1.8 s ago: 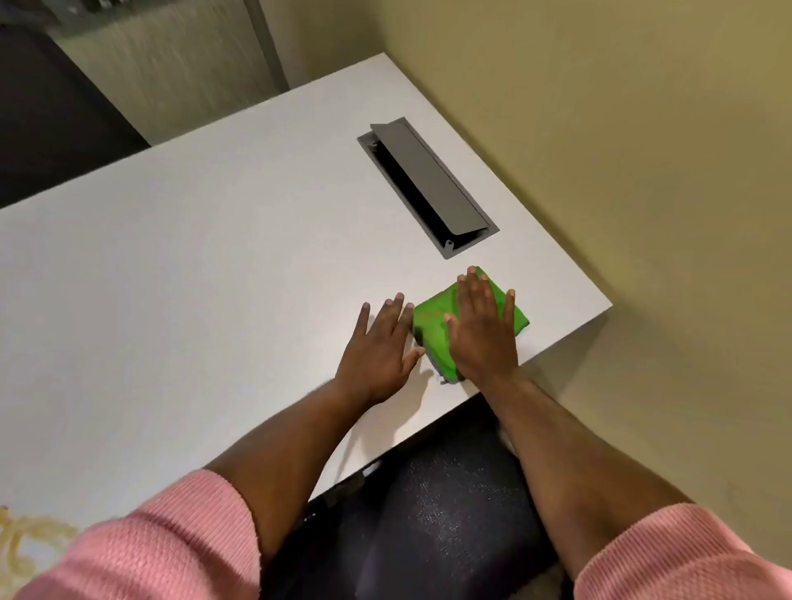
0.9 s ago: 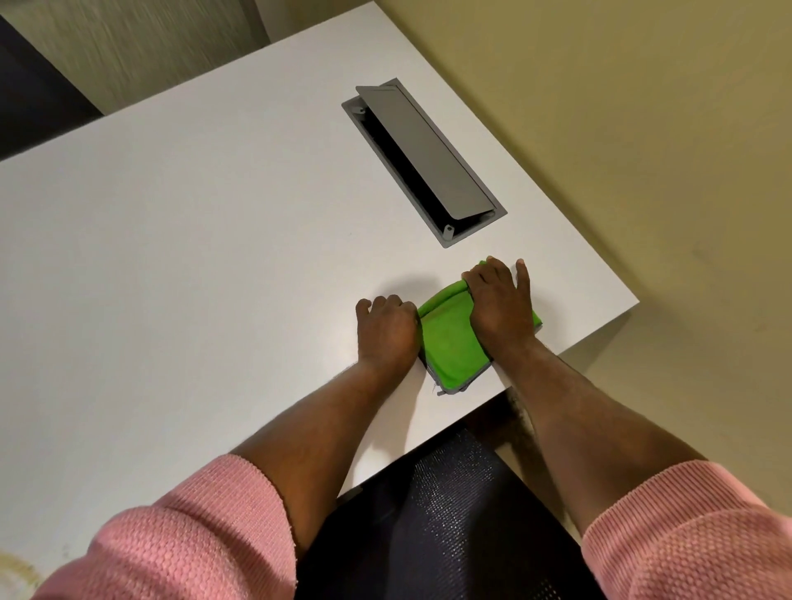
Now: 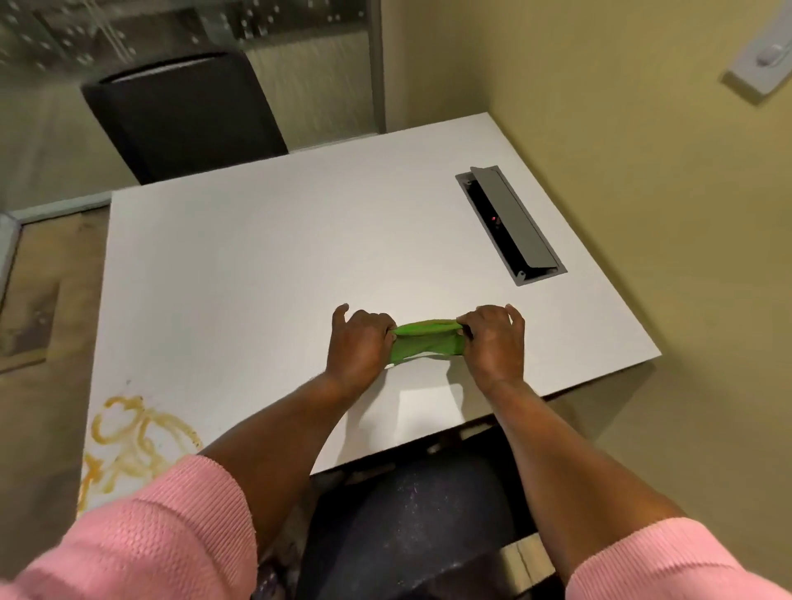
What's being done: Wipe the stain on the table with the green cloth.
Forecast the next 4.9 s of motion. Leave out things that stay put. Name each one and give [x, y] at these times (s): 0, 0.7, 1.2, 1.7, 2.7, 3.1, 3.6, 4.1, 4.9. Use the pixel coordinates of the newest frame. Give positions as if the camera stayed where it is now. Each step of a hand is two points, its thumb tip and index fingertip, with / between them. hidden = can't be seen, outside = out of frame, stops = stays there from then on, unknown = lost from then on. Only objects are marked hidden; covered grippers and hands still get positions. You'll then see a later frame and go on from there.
green cloth: [428, 340] [224, 480] [208, 498] [238, 452] [245, 466] [235, 449] [231, 465] [208, 465] [194, 458]
left hand: [385, 330]/[390, 336] [157, 477]/[179, 469] [147, 495]/[170, 485] [201, 444]/[200, 423] [261, 465]/[236, 436] [250, 450]/[224, 424] [260, 450]/[241, 417] [230, 439]/[199, 423] [219, 435]/[204, 408]
right hand: [475, 337]/[462, 328] [283, 478]/[271, 449] [262, 485]/[253, 460] [279, 425]/[270, 410] [292, 398]/[299, 370] [288, 395]/[295, 366] [286, 394]/[293, 364] [284, 395]/[292, 365] [277, 400]/[280, 372]

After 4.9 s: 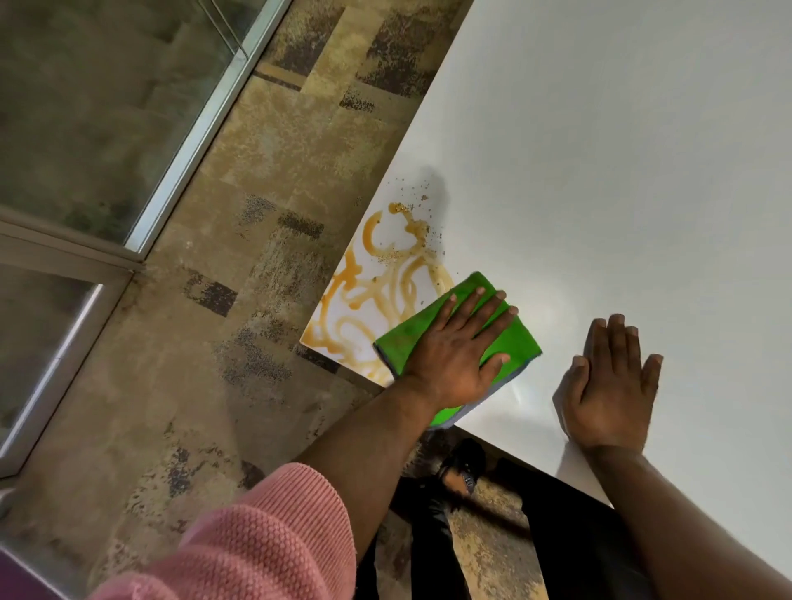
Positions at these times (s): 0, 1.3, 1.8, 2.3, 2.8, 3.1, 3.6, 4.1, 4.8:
green cloth: [458, 349] [412, 360] [390, 350] [361, 341] [349, 327] [357, 315] [410, 311] [422, 306] [432, 236]
left hand: [502, 349]/[503, 302] [445, 355]/[431, 311] [416, 347]/[400, 304] [385, 332]/[365, 292] [378, 307]/[356, 269] [390, 292]/[366, 254] [448, 290]/[430, 249] [467, 316]/[475, 276] [471, 237]/[471, 196]
right hand: [589, 364]/[610, 327] [537, 354]/[579, 320] [493, 337]/[530, 302] stops

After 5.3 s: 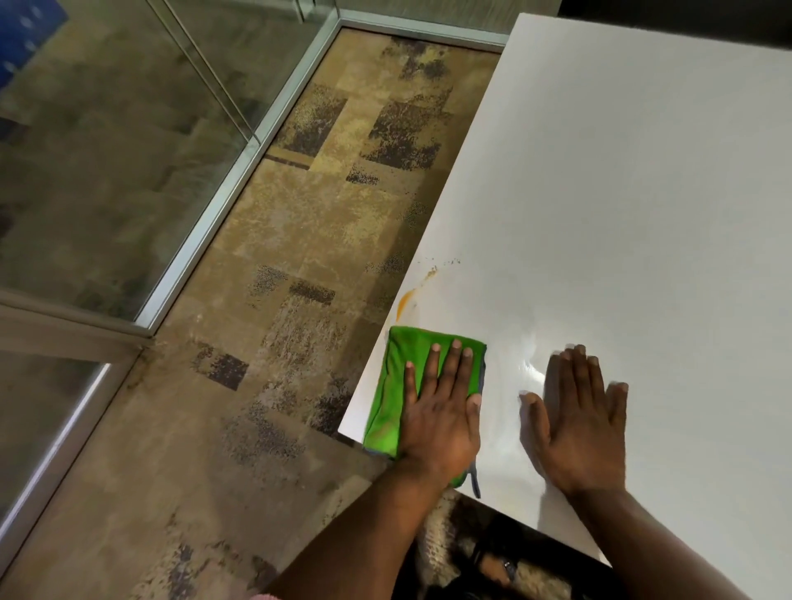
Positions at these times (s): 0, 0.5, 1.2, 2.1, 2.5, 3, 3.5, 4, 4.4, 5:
green cloth: [426, 401] [456, 348] [473, 298] [391, 359] [382, 409] [383, 395] [388, 377] [469, 289] [437, 245] [389, 338]
left hand: [472, 394]/[461, 350] [509, 334]/[502, 290] [509, 321]/[508, 281] [419, 359]/[405, 321] [413, 408]/[396, 367] [412, 389]/[394, 350] [424, 367]/[411, 327] [498, 305]/[509, 267] [464, 244]/[457, 209] [406, 330]/[383, 303]
right hand: [539, 396]/[570, 359] [544, 386]/[573, 350] [545, 385]/[575, 350] [544, 386]/[572, 350] [543, 386]/[573, 352] [545, 386]/[573, 351] [520, 376]/[543, 337] stops

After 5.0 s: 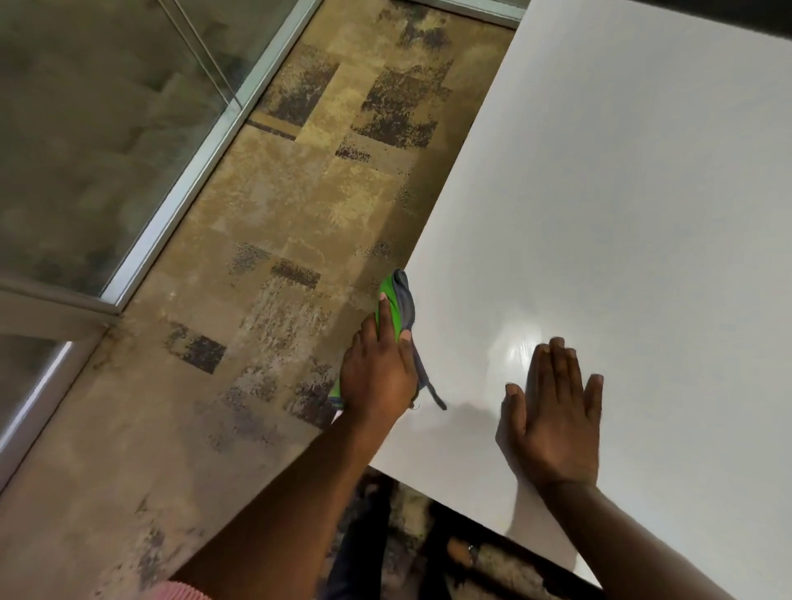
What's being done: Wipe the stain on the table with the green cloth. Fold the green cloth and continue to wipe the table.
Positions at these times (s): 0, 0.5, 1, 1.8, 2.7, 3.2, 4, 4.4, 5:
green cloth: [382, 341] [377, 345] [356, 433] [354, 431] [377, 397] [379, 395] [453, 305] [447, 394] [447, 383]
left hand: [401, 334]/[377, 302] [396, 337]/[371, 306] [379, 433]/[340, 417] [377, 427]/[335, 417] [399, 398]/[383, 356] [346, 343]/[361, 322] [405, 333]/[407, 309] [386, 471]/[392, 449] [486, 382]/[465, 330]
right hand: [520, 391]/[549, 350] [522, 389]/[551, 349] [522, 388]/[552, 351] [520, 390]/[550, 351] [480, 377]/[491, 341] [407, 341]/[395, 316] [534, 365]/[521, 335] [507, 508]/[492, 475] [628, 409]/[658, 376]

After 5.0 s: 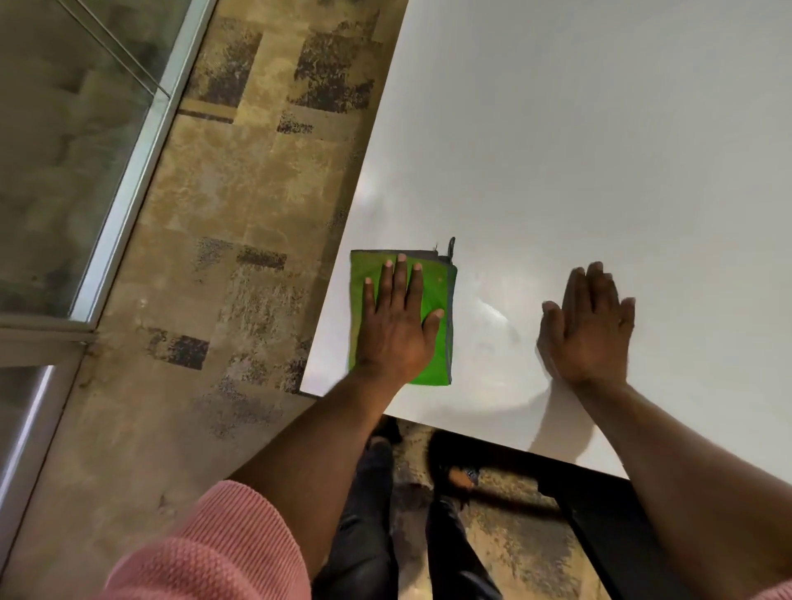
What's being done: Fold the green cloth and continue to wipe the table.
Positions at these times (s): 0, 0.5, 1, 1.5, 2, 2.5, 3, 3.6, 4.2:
green cloth: [401, 318] [439, 323] [478, 338] [441, 258] [392, 200] [354, 356] [371, 243] [347, 372] [464, 419]
left hand: [434, 309]/[410, 268] [480, 339]/[474, 288] [509, 350]/[520, 303] [477, 265]/[467, 222] [413, 195]/[403, 156] [377, 343]/[350, 305] [381, 234]/[357, 197] [350, 372]/[309, 342] [463, 409]/[409, 409]
right hand: [558, 309]/[583, 276] [565, 309]/[587, 275] [567, 309]/[587, 276] [568, 311]/[587, 277] [564, 311]/[586, 275] [564, 312]/[584, 278] [479, 323]/[492, 282] [480, 326]/[492, 293] [478, 325]/[489, 284]

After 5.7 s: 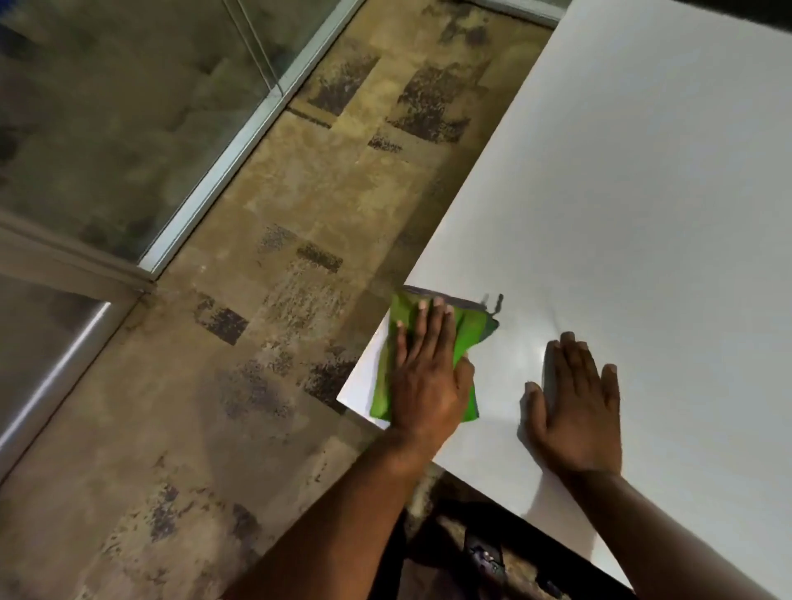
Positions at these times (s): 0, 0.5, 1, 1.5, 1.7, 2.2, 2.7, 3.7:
green cloth: [433, 356] [455, 359] [450, 359] [449, 361] [454, 362] [501, 361] [761, 452] outside
left hand: [463, 354]/[446, 310] [413, 342]/[396, 317] [424, 349]/[414, 359] [410, 350]/[407, 333] [413, 348]/[416, 316] [460, 341]/[471, 319] [682, 372]/[719, 331] outside
right hand: [537, 388]/[561, 346] [537, 386]/[558, 348] [484, 379]/[497, 366] [477, 378]/[496, 371] [487, 387]/[515, 362] [553, 398]/[569, 379] outside outside

